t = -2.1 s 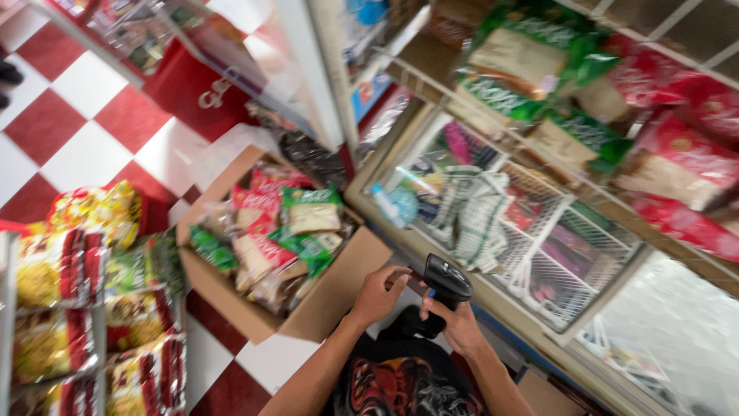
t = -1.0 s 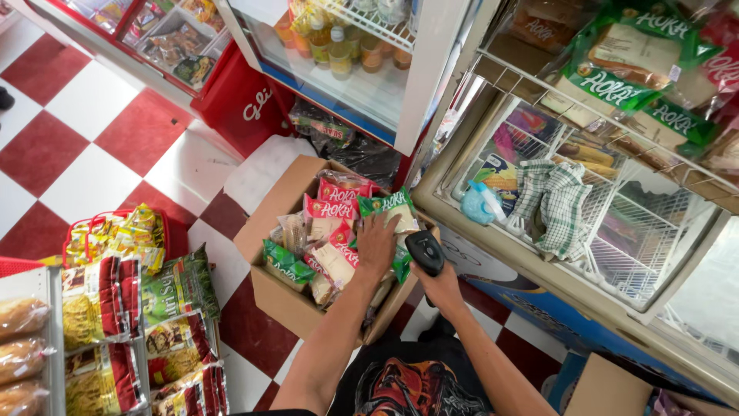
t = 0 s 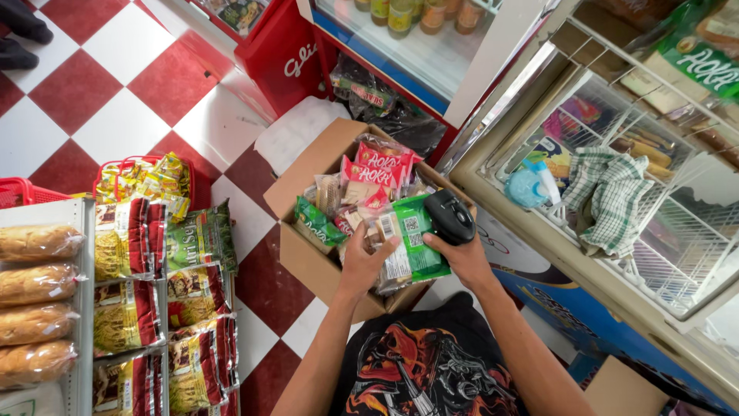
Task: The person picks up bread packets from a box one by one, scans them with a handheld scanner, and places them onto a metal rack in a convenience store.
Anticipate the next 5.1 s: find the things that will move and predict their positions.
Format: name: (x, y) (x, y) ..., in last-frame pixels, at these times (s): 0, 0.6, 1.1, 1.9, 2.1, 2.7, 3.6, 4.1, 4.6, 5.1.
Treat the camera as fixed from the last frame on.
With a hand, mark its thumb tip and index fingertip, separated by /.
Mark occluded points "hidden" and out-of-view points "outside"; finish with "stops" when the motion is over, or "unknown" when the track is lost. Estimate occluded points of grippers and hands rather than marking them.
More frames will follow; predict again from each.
black handheld barcode scanner: (449, 216) (455, 221) (466, 218) (468, 219) (468, 218) (433, 265) (434, 266) (480, 276) (540, 311) (618, 335)
green Aoka bread packet: (406, 243) (409, 234) (400, 217) (409, 232) (407, 226) (402, 203) (415, 204) (458, 214) (529, 242) (569, 261)
left hand: (396, 240)/(386, 220) (396, 240)/(393, 222) (399, 240)/(377, 207) (403, 253)/(402, 220) (400, 259)/(392, 214) (409, 245)/(395, 209) (423, 244)/(409, 210) (469, 264)/(459, 222) (530, 290)/(535, 248) (579, 282)/(582, 262)
right hand: (427, 238)/(439, 216) (434, 241)/(442, 224) (436, 233)/(445, 223) (444, 239)/(453, 216) (447, 231)/(461, 217) (421, 287)/(431, 287) (424, 291)/(431, 280) (465, 297)/(472, 289) (522, 328)/(527, 324) (589, 337)/(586, 330)

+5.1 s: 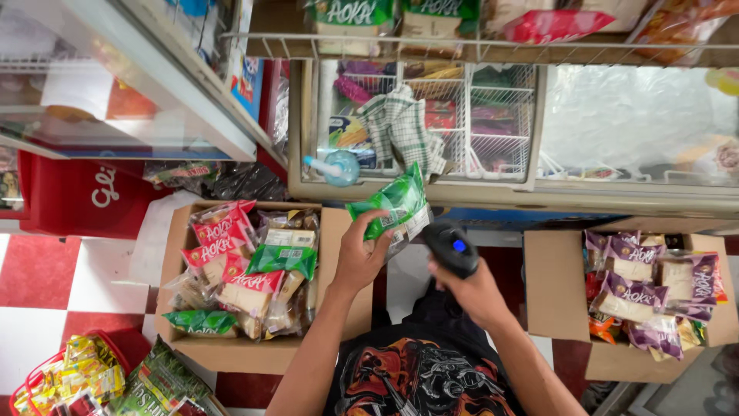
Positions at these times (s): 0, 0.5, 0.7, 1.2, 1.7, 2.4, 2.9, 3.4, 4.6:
black handheld barcode scanner: (451, 248) (530, 168) (532, 152) (509, 126) (515, 74) (516, 2) (500, 4) outside (466, 89)
green Aoka bread packet: (393, 211) (479, 209) (483, 182) (435, 128) (442, 107) outside outside outside outside
left hand: (392, 232)/(386, 213) (476, 241)/(483, 230) (476, 206)/(474, 175) (423, 134)/(387, 125) (432, 87)/(415, 40) (435, 17)/outside (430, 19)/outside (419, 17)/outside (424, 122)/(425, 109)
right hand: (431, 268)/(430, 261) (517, 183)/(504, 176) (503, 179)/(508, 157) (481, 140)/(487, 119) (479, 98)/(485, 83) (488, 12)/(505, 8) (485, 28)/outside (470, 5)/outside (448, 100)/(458, 80)

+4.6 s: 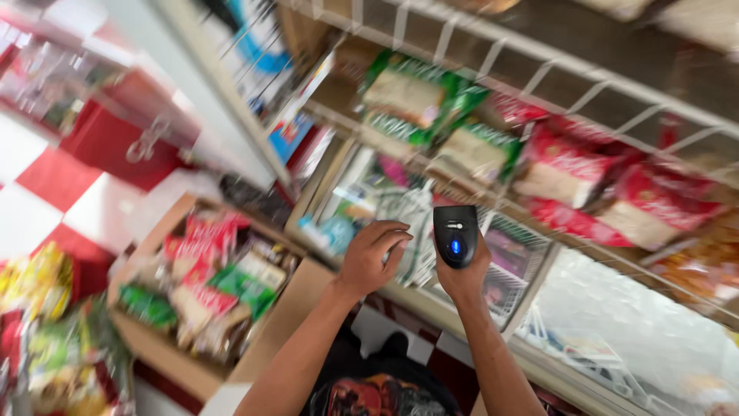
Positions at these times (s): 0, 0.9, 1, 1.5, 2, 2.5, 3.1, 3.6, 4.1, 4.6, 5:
black handheld barcode scanner: (455, 235) (271, 286) (273, 285) (252, 300) (323, 296) (403, 315) (438, 345) (394, 362) (434, 271) (437, 230) (522, 239)
green Aoka bread packet: (248, 283) (248, 283) (241, 285) (242, 297) (272, 318) (345, 308) (379, 293) (376, 288) (356, 260) (366, 217) (462, 195)
left hand: (403, 245)/(408, 236) (238, 327)/(229, 289) (231, 312)/(229, 285) (217, 289)/(216, 287) (247, 320)/(250, 294) (303, 306)/(307, 275) (381, 339)/(379, 302) (378, 336)/(376, 300) (316, 280)/(281, 232) (338, 227)/(334, 192) (421, 202)/(430, 181)
right hand: (436, 235)/(452, 224) (255, 301)/(269, 299) (256, 300)/(266, 299) (237, 309)/(254, 286) (302, 310)/(306, 298) (372, 327)/(386, 301) (416, 351)/(431, 344) (374, 386)/(385, 379) (409, 273)/(412, 255) (401, 238)/(425, 211) (483, 225)/(506, 220)

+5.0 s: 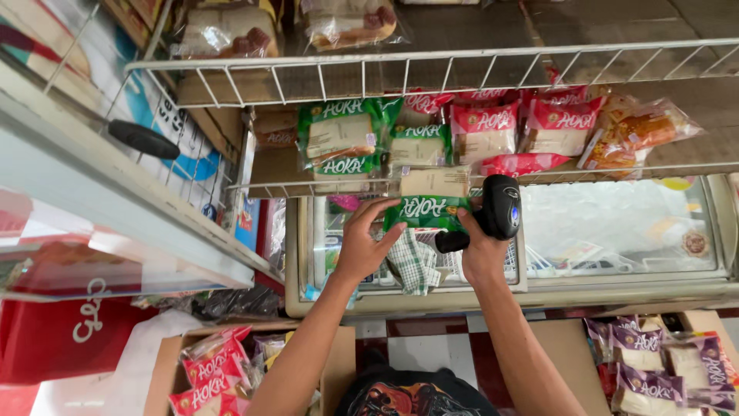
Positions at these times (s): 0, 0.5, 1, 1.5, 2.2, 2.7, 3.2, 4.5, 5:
black handheld barcode scanner: (499, 208) (483, 159) (465, 156) (458, 158) (453, 196) (376, 360) (304, 401) (461, 302) (543, 284)
green Aoka bread packet: (430, 199) (428, 145) (426, 137) stops
red Aoka bread packet: outside outside outside outside outside outside outside (404, 325) (476, 295)
left hand: (403, 225)/(399, 203) (410, 168)/(411, 157) (400, 168)/(407, 155) (414, 179)/(414, 162) (429, 231)/(422, 211) (343, 372)/(343, 365) outside (392, 332)/(392, 324) (494, 318)/(489, 295)
right hand: (461, 213)/(477, 199) (456, 164)/(467, 166) (453, 170)/(465, 157) (452, 170)/(467, 139) (447, 206)/(457, 181) (376, 372)/(363, 349) outside/(302, 404) (438, 326)/(442, 309) (518, 297)/(522, 278)

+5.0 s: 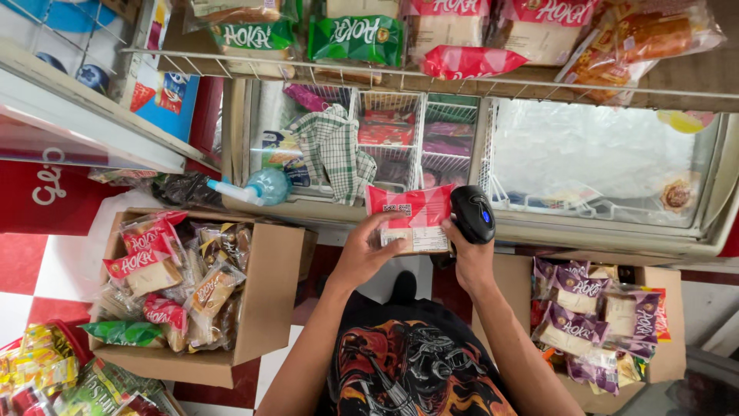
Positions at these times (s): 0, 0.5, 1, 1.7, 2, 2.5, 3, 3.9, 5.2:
black handheld barcode scanner: (472, 215) (489, 206) (454, 240) (514, 203) (531, 172) (591, 111) (570, 47) (494, 56) (402, 211)
red Aoka bread packet: (410, 218) (415, 191) (428, 182) (461, 202) (474, 194) (514, 110) (502, 49) (470, 40) (467, 44)
red Aoka bread packet: (471, 62) (471, 62) (471, 62) (471, 62) (471, 62) (479, 27) outside outside hidden
left hand: (406, 242)/(405, 218) (418, 225)/(409, 188) (435, 218)/(424, 177) (435, 218)/(424, 179) (463, 208)/(466, 206) (459, 86)/(465, 58) (478, 49)/(464, 16) (445, 49)/(432, 20) (370, 224)/(367, 217)
right hand: (444, 225)/(455, 207) (468, 217)/(469, 222) (443, 260)/(446, 253) (510, 202)/(497, 197) (504, 192)/(509, 171) (549, 122)/(566, 100) (529, 61)/(542, 47) (485, 73)/(502, 68) (390, 227)/(391, 218)

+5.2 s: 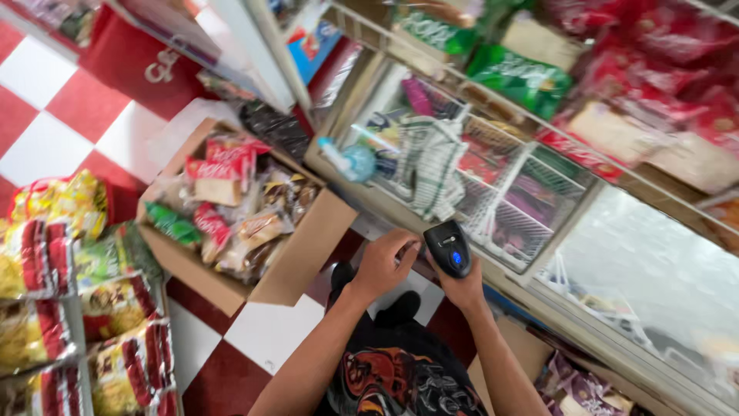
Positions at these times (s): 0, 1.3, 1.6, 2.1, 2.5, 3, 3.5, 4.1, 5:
black handheld barcode scanner: (448, 248) (245, 247) (276, 228) (288, 211) (308, 208) (309, 205) (288, 240) (278, 252) (427, 245)
red Aoka bread packet: (211, 229) (156, 226) (165, 239) (188, 238) (210, 226) (216, 224) (197, 191) (209, 188) (333, 247)
left hand: (418, 246)/(418, 239) (194, 237)/(192, 236) (170, 247)/(181, 244) (206, 253)/(188, 216) (229, 252)/(234, 220) (243, 260)/(252, 229) (240, 235)/(232, 198) (256, 232)/(243, 191) (321, 264)/(328, 255)
right hand: (429, 257)/(434, 249) (239, 262)/(241, 236) (258, 244)/(272, 240) (265, 226)/(280, 202) (280, 231)/(296, 213) (281, 220)/(298, 213) (268, 257)/(283, 249) (257, 269)/(271, 261) (428, 255)/(417, 242)

